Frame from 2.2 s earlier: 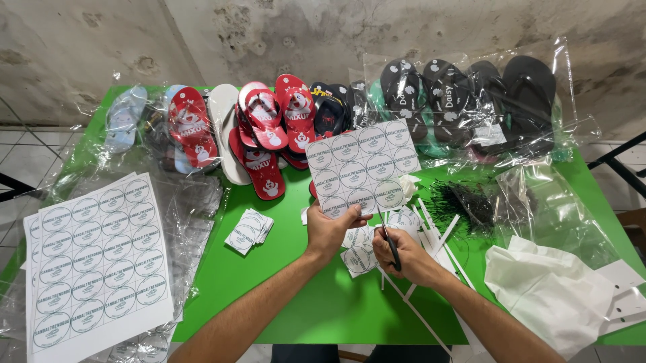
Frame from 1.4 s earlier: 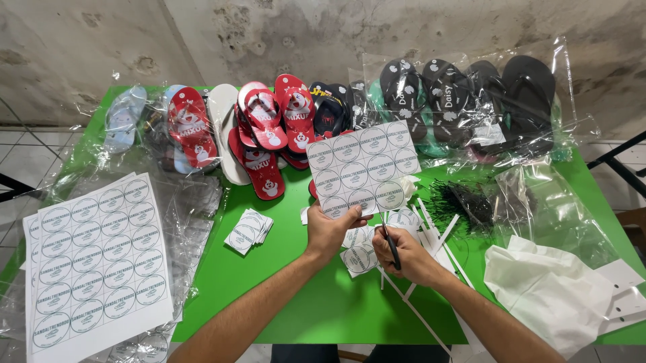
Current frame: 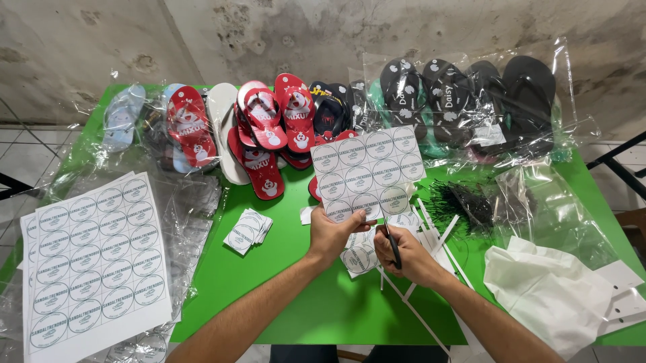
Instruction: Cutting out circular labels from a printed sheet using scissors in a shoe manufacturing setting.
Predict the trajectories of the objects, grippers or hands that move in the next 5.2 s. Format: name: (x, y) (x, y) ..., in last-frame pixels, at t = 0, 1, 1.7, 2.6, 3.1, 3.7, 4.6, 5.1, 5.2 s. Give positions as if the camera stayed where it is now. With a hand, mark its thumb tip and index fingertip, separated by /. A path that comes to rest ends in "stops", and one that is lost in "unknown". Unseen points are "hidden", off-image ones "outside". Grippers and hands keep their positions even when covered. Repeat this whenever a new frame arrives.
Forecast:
left hand: (365, 212)/(355, 204) (368, 215)/(360, 207) (370, 218)/(361, 210) (371, 218)/(360, 212) (370, 220)/(361, 214) (370, 221)/(362, 216) (371, 221)/(363, 216) (370, 220)/(361, 214) (369, 220)/(360, 211)

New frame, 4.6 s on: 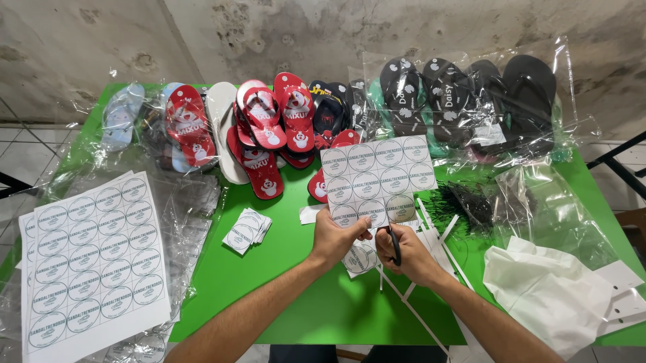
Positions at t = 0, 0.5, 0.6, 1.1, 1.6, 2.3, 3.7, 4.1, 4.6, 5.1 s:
partly cut printed label sheet: (376, 180) (377, 180) (377, 180) (364, 164) (351, 168) (376, 192) (376, 192) (372, 189) stops
black-handled scissors: (394, 238) (393, 237) (393, 237) (409, 238) (446, 216) (438, 215) (429, 220) (422, 231) (387, 251) (387, 249)
left hand: (371, 222)/(362, 216) (370, 220)/(361, 214) (368, 220)/(360, 211) (356, 206)/(351, 202) (354, 202)/(346, 197) (351, 215)/(352, 194) (354, 207)/(352, 202) (357, 213)/(353, 203) (361, 208)/(357, 199) (361, 208)/(355, 200)
right hand: (378, 226)/(382, 248) (376, 227)/(383, 249) (376, 229)/(383, 250) (386, 231)/(393, 242) (442, 191)/(443, 187) (421, 193)/(416, 183) (400, 212)/(409, 211) (399, 224)/(398, 222) (375, 239)/(384, 261) (371, 238)/(383, 261)

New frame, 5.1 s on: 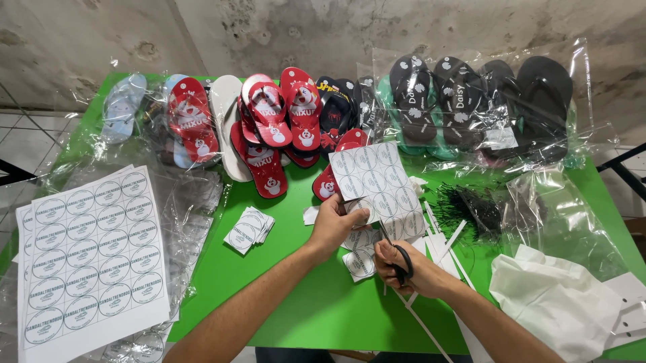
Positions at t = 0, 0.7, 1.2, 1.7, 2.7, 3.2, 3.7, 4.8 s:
partly cut printed label sheet: (376, 189) (381, 191) (381, 191) (380, 190) (384, 192) (386, 197) stops
left hand: (369, 211)/(362, 202) (372, 214)/(365, 205) (372, 214)/(365, 204) (373, 214)/(364, 206) (378, 218)/(365, 210) (379, 224)/(365, 215) stops

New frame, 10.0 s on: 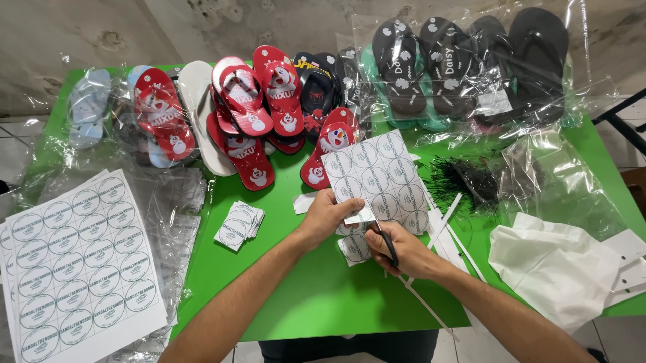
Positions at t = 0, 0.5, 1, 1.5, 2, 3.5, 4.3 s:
partly cut printed label sheet: (376, 179) (376, 179) (374, 181) (366, 173) (364, 166) (398, 177) (334, 156)
black-handled scissors: (385, 238) (385, 238) (385, 239) (391, 234) (414, 222) (440, 210) (391, 242)
left hand: (356, 205)/(357, 208) (359, 204)/(360, 206) (361, 203)/(361, 203) (348, 198)/(354, 202) (370, 211)/(379, 190) (376, 231)/(379, 219) (352, 194)/(348, 191)
right hand: (365, 231)/(375, 253) (366, 231)/(376, 253) (365, 233)/(376, 255) (366, 241)/(379, 252) (385, 214)/(391, 211) (412, 194)/(434, 201) (366, 248)/(376, 253)

